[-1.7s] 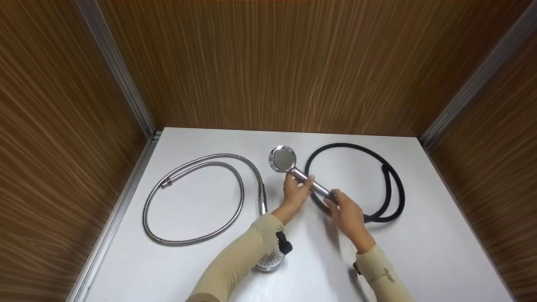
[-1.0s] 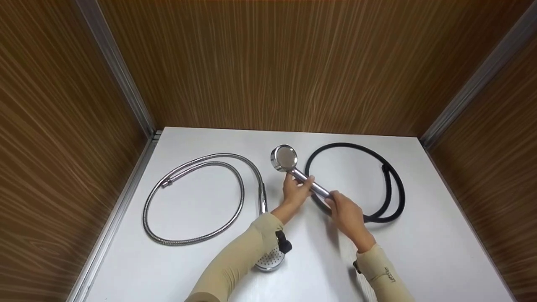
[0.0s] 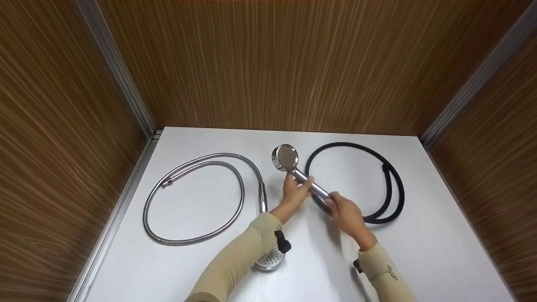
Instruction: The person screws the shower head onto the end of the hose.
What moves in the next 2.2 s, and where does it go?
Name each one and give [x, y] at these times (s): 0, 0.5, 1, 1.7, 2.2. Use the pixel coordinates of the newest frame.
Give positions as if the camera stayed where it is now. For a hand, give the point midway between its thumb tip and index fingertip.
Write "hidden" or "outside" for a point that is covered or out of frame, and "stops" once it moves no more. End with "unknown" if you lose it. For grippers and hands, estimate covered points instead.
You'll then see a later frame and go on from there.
chrome shower head: [296, 171] [292, 179] [292, 184] stops
left hand: [311, 171] [308, 179] [310, 187] [309, 189] [310, 191]
right hand: [331, 198] [327, 203] [328, 206] [328, 207] [329, 211]

